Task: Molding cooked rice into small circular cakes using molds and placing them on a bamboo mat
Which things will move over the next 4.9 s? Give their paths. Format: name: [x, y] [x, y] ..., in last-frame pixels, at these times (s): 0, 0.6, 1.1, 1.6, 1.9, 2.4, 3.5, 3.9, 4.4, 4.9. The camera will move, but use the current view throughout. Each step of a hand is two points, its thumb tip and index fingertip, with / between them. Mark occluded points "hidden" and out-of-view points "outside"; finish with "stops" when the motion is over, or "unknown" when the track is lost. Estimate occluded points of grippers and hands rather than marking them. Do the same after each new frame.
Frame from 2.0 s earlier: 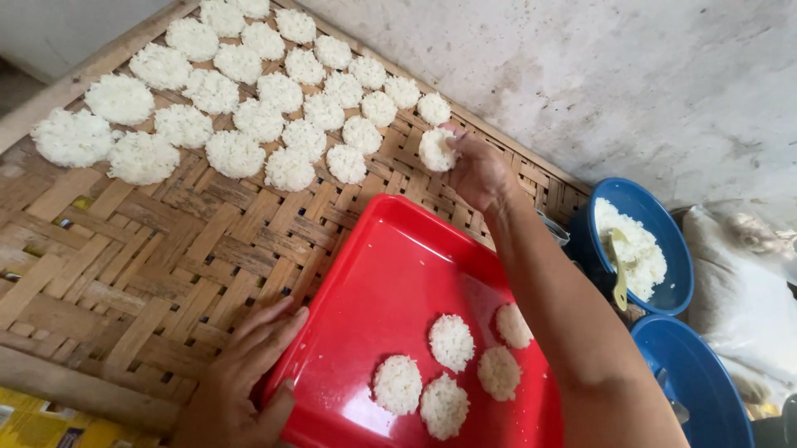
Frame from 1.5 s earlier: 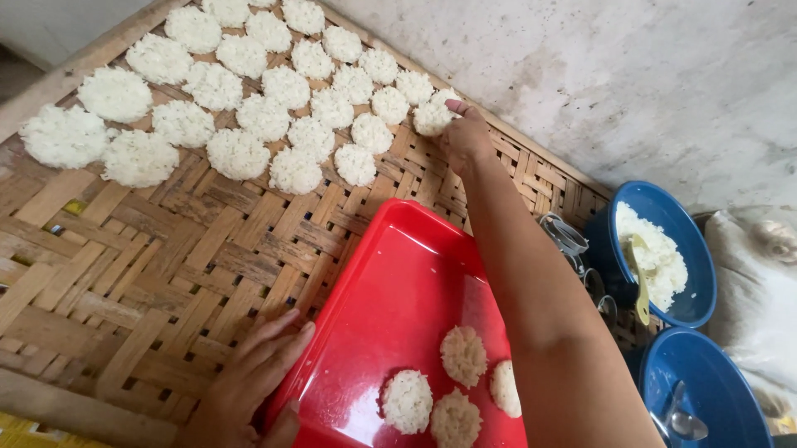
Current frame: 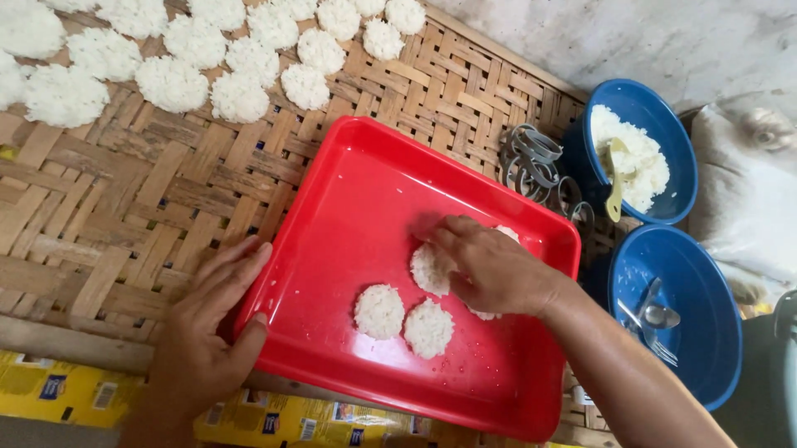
round white rice cake: [432, 268] [442, 270] [402, 71] [372, 60] [370, 66] stops
round white rice cake: [379, 311] [379, 311] [379, 311] [379, 311] [379, 311] [379, 311] [378, 317] [383, 321] [469, 35] [447, 25]
left hand: [254, 327]/[268, 248] [253, 332]/[267, 249] [257, 335]/[270, 254] [256, 334]/[266, 251] [255, 335]/[267, 253] [257, 332]/[267, 253] [252, 331]/[267, 252] [257, 334]/[268, 251] [268, 329]/[276, 257] [278, 316]/[277, 259]
right hand: [462, 276]/[419, 232] [454, 281]/[439, 257] [423, 68]/[411, 58] [400, 74]/[396, 50] [396, 85]/[394, 72] [401, 83]/[395, 83] [391, 335]/[380, 290] [400, 339]/[362, 309] [490, 30]/[481, 15] [469, 13]/[459, 4]

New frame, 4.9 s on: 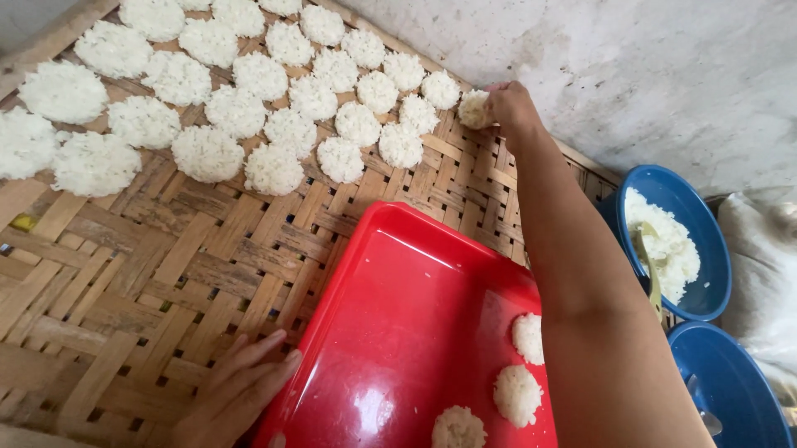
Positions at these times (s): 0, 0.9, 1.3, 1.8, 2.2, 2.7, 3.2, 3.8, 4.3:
round white rice cake: [458, 431] [458, 431] [444, 440] outside [487, 254] [469, 135] [457, 133] [452, 140] [452, 140]
left hand: [293, 428]/[297, 361] outside/[294, 372] outside/[294, 368] outside/[292, 369] outside/[295, 369] [276, 447]/[296, 365] [270, 447]/[293, 366] outside/[292, 372] outside/[295, 370]
right hand: [497, 101]/[487, 92] [498, 290]/[494, 293] outside/[452, 408] outside [507, 252]/[487, 229] [492, 137]/[484, 119] [480, 147]/[477, 126] [532, 305]/[508, 302] [569, 423]/[540, 401]

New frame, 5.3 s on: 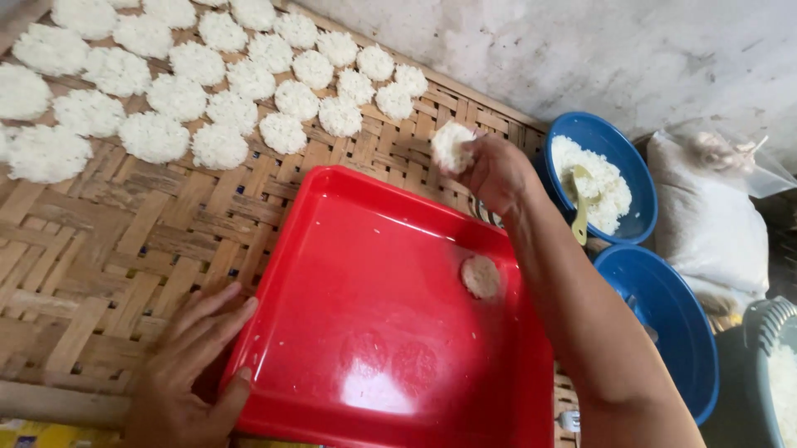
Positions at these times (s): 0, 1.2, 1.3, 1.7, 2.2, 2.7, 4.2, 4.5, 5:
round white rice cake: [452, 147] [444, 98] stops
round white rice cake: [481, 276] [481, 276] [481, 276] [481, 276] [472, 272] [451, 142] [428, 119] stops
left hand: [243, 384]/[253, 306] [249, 380]/[250, 315] [246, 380]/[249, 314] [241, 371]/[252, 309] [241, 370]/[254, 303] [235, 369]/[244, 297] [247, 365]/[247, 299] [237, 378]/[242, 303] [220, 375]/[226, 297]
right hand: [470, 145]/[454, 137] [483, 94]/[471, 69] [483, 91]/[474, 72] [501, 270]/[502, 265] [476, 281]/[486, 265] [468, 144]/[460, 130] [448, 124]/[448, 116] [482, 107]/[488, 91] [539, 237]/[536, 233]

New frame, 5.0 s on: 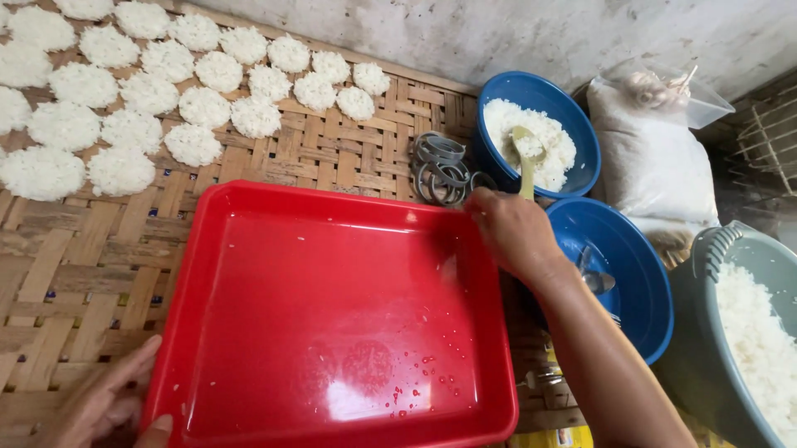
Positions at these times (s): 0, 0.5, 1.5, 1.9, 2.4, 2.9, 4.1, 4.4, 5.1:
red plastic tray: [336, 317] [340, 321] [318, 319] [322, 315] [319, 316] [312, 310] [313, 313] [314, 316] [305, 320]
gray ring mold: [482, 184] [517, 207] [579, 254] [563, 256] [550, 248] [549, 253] [572, 260] [558, 274] [519, 218]
left hand: [162, 427]/[157, 342] [168, 407]/[168, 331] [157, 235]/[166, 195] [219, 244]/[221, 202] [213, 249]/[219, 206] [195, 254]/[204, 206] [197, 260]/[209, 210] [200, 265]/[209, 208] [187, 267]/[203, 228]
right hand: [479, 216]/[476, 212] [497, 231]/[497, 232] [558, 268]/[560, 244] [530, 260]/[550, 245] [542, 247]/[537, 247] [552, 268]/[543, 245] [579, 252]/[578, 239] [565, 267]/[553, 252] [544, 197]/[547, 200]

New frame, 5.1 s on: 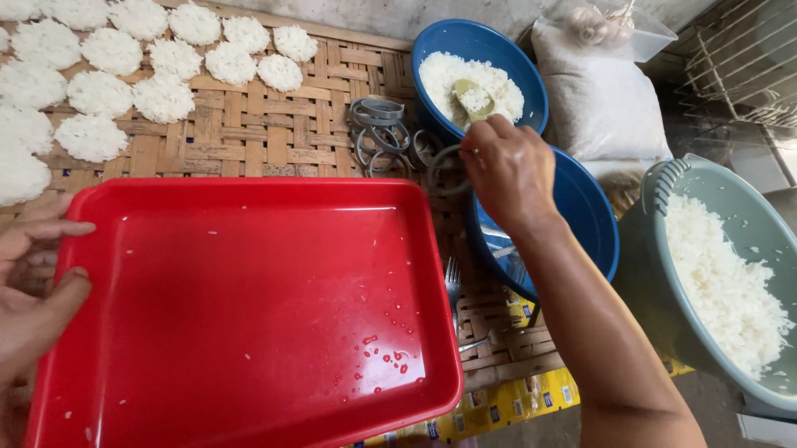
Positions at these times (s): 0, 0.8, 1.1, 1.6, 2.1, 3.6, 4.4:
gray ring mold: [450, 171] [372, 107] stops
gray ring mold: [377, 108] [396, 87] [403, 79] [502, 200] hidden [513, 188] [515, 190]
right hand: [472, 144]/[475, 147] [392, 122]/[387, 109] [410, 115]/[413, 106] [505, 218]/[513, 199] [479, 201]/[506, 199] [537, 189]/[537, 172] [527, 176]/[532, 173]

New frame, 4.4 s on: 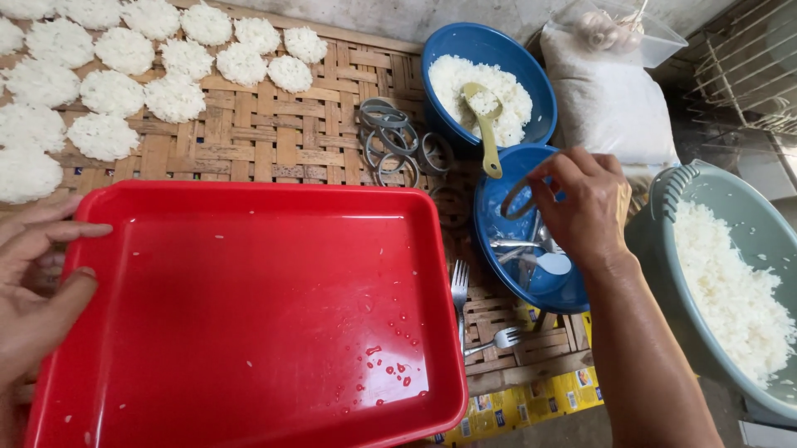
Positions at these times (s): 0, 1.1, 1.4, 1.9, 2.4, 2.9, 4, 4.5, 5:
gray ring mold: [522, 197] [385, 101] [376, 110] stops
gray ring mold: [377, 108] [474, 147] [505, 159] [498, 214] [498, 207] [497, 213] [509, 196] [516, 203] [447, 189]
right hand: [535, 184]/[540, 180] [392, 126]/[396, 119] [497, 177]/[523, 185] [488, 229]/[507, 187] [507, 196]/[502, 193] [486, 223]/[491, 221] [535, 199]/[530, 184] [530, 186]/[531, 184] [452, 160]/[457, 164]

